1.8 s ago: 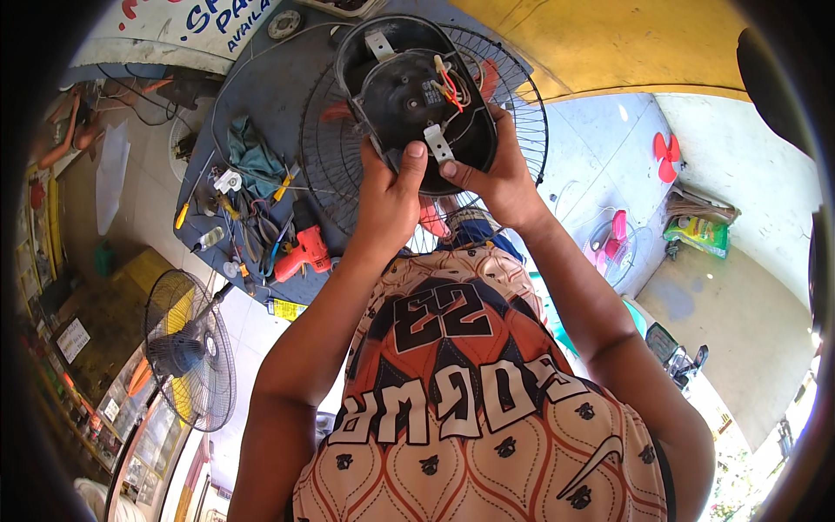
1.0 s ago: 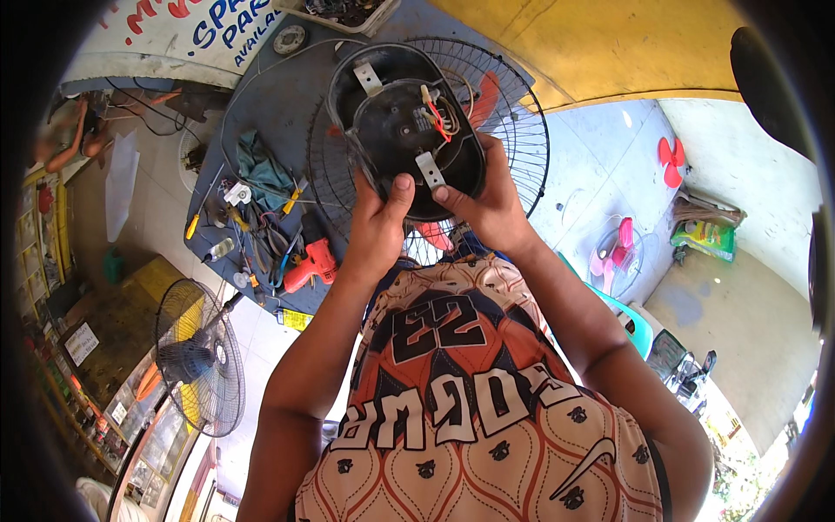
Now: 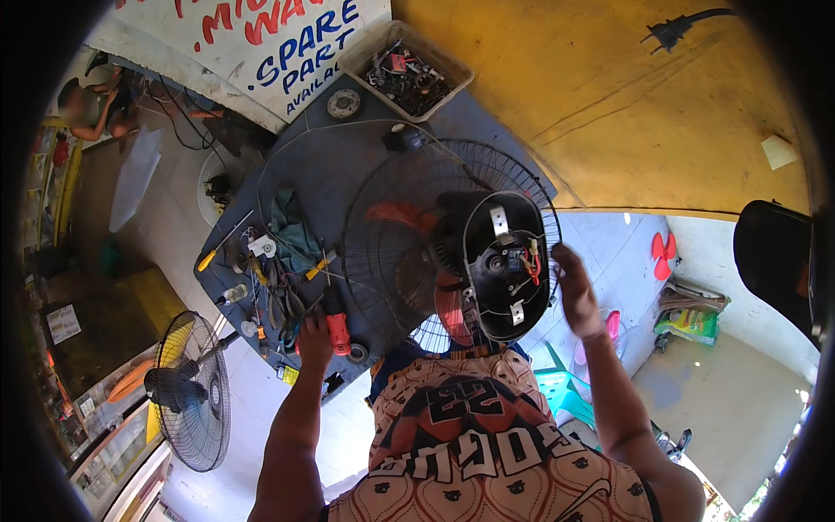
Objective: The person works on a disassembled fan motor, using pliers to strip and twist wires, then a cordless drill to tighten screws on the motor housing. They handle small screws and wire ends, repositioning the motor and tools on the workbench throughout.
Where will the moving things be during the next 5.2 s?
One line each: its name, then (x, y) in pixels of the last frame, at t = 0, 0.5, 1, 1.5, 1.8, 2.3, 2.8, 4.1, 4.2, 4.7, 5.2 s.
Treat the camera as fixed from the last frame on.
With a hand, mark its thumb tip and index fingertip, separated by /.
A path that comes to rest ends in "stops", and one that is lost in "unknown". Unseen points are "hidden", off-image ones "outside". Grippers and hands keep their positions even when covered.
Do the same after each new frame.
black fan with open base, wire guard and orange blades: (472, 254) (440, 244) (358, 235) (359, 244) stops
red and black cordless drill: (335, 326) (307, 370) (310, 444) (293, 421) (326, 438) (402, 439) (419, 451) (435, 444) (435, 446) (438, 442) (431, 443)
left hand: (324, 333)/(319, 309) (319, 384)/(301, 345) (335, 432)/(328, 426) (316, 405)/(312, 397) (344, 429)/(340, 423) (412, 437)/(412, 433) (431, 431)/(430, 430) (450, 432)/(448, 431) stops
right hand: (573, 289)/(560, 246) (546, 250)/(516, 255) (473, 246)/(444, 256) (487, 237)/(484, 241) (465, 142)/(466, 127) (464, 127)/(455, 114) (434, 125)/(418, 125) (446, 117)/(426, 119) (451, 114)/(436, 118) (436, 119)/(423, 119) (460, 104)/(456, 109)

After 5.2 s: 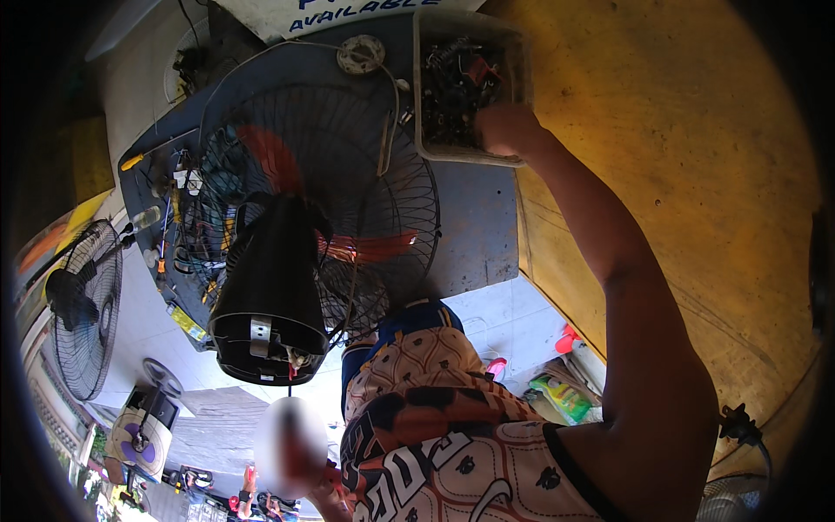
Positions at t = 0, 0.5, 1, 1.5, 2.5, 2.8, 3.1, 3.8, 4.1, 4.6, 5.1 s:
red and black cordless drill: (294, 454) (299, 452) (297, 452) (292, 450) (285, 448) (271, 447) (246, 469) (254, 511) (252, 508) (248, 510) (261, 511)
small metal screw: hidden hidden hidden hidden hidden hidden hidden (273, 521) (260, 516) (262, 519) (269, 505)
left hand: (312, 448)/(309, 440) (309, 445)/(306, 436) (309, 444)/(305, 435) (309, 444)/(304, 434) (294, 446)/(288, 435) (283, 447)/(276, 433) (260, 473)/(246, 451) (292, 517)/(256, 500) (287, 514)/(245, 495) (280, 512)/(237, 502) (291, 503)/(250, 509)
right hand: (491, 135)/(482, 134) (470, 135)/(450, 129) (477, 137)/(458, 134) (432, 118)/(425, 105) (513, 105)/(495, 89) (512, 131)/(487, 118) (520, 212)/(497, 202) outside outside outside/(252, 519) (285, 517)/(261, 506)

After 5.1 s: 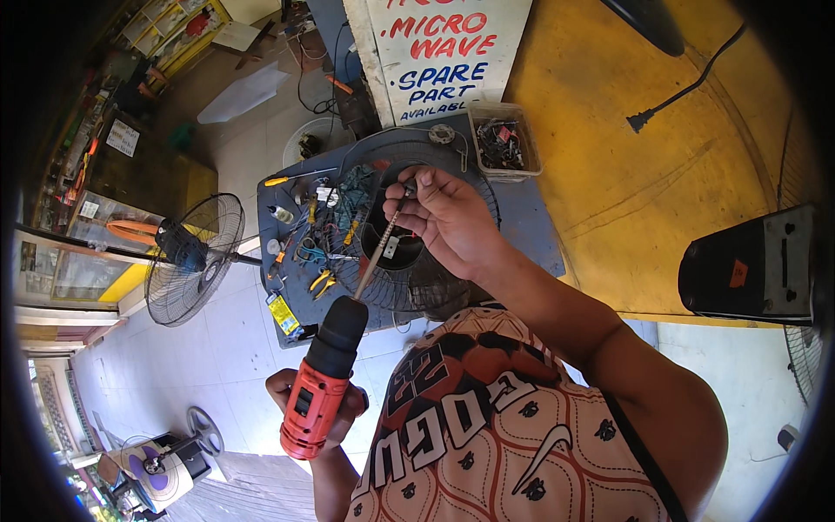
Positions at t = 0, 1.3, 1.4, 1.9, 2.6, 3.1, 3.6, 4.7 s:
red and black cordless drill: (320, 388) (320, 387) (319, 385) (314, 386) (312, 391) (337, 432) (335, 433) (335, 415)
small metal screw: (402, 204) (399, 211) (399, 209) hidden hidden (396, 285) (386, 283) (392, 276)
left hand: (360, 389)/(310, 373) (354, 394)/(307, 379) (353, 392)/(307, 377) (345, 396)/(303, 374) (336, 402)/(300, 374) (360, 449)/(312, 413) (347, 452)/(327, 417) (343, 434)/(348, 409)
right hand: (424, 173)/(406, 181) (427, 184)/(409, 186) (432, 181)/(417, 183) (516, 139)/(516, 134) (449, 180)/(439, 176) (406, 274)/(399, 277) (394, 272)/(387, 277) (401, 264)/(391, 267)

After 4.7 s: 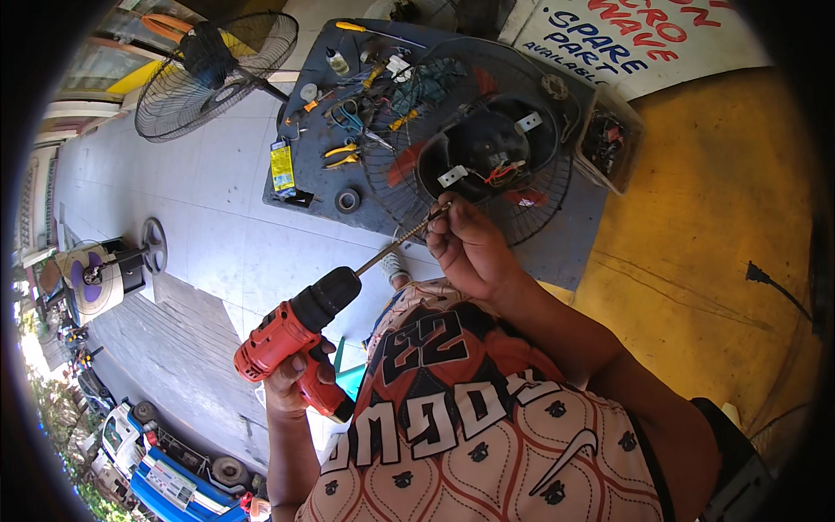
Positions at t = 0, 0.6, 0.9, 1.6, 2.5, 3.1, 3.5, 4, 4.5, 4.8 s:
red and black cordless drill: (292, 333) (299, 352) (302, 348) (318, 357) (341, 336) (374, 332) (374, 321) (377, 313) (379, 308) (375, 302)
small metal screw: (440, 211) (441, 207) (447, 200) (426, 184) (438, 183) hidden hidden hidden hidden hidden
left hand: (294, 363)/(309, 328) (316, 377)/(294, 328) (325, 384)/(283, 309) (343, 383)/(299, 322) (369, 359)/(323, 298) (398, 353)/(356, 278) (404, 343)/(358, 267) (405, 336)/(362, 258) (407, 330)/(366, 253) (402, 323)/(364, 246)
right hand: (458, 206)/(444, 200) (453, 204)/(441, 202) (456, 203)/(437, 199) (463, 166)/(479, 159) (463, 161)/(468, 158) (461, 166)/(468, 163) stops

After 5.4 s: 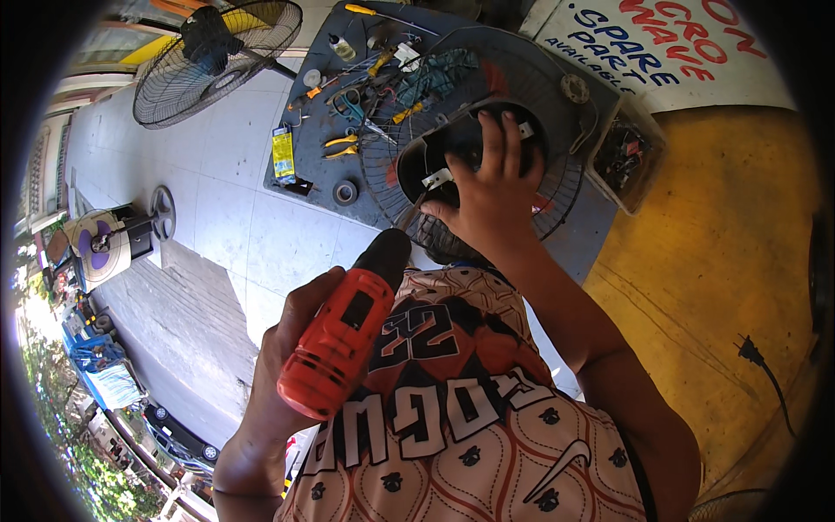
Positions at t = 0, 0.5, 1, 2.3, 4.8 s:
red and black cordless drill: (343, 329) (328, 315) (319, 311) (252, 303) hidden
left hand: (368, 349)/(334, 276) (361, 348)/(322, 264) (356, 337)/(314, 253) (275, 321)/(251, 283) unknown
right hand: (435, 202)/(456, 173) (429, 194)/(449, 176) (430, 191)/(447, 176) (537, 191)/(554, 182) (591, 180)/(588, 173)

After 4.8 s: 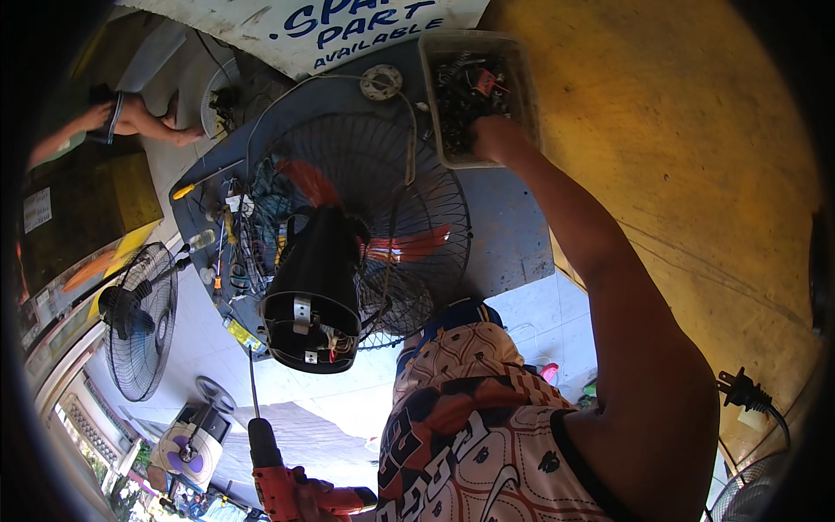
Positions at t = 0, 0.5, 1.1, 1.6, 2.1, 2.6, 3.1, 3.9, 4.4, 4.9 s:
red and black cordless drill: hidden hidden (286, 485) (296, 491) (307, 491) (297, 486) (296, 491) (328, 509) (323, 496) (337, 499)
small metal screw: hidden hidden hidden hidden hidden hidden (482, 141) (341, 354) (343, 367) (341, 349)
right hand: (480, 145)/(473, 136) (483, 148)/(482, 144) (474, 139)/(460, 130) (463, 126)/(465, 126) (457, 122)/(461, 110) (485, 124)/(488, 119) (488, 144)/(483, 130) (350, 345)/(331, 352) (349, 353)/(337, 366) (346, 338)/(332, 348)

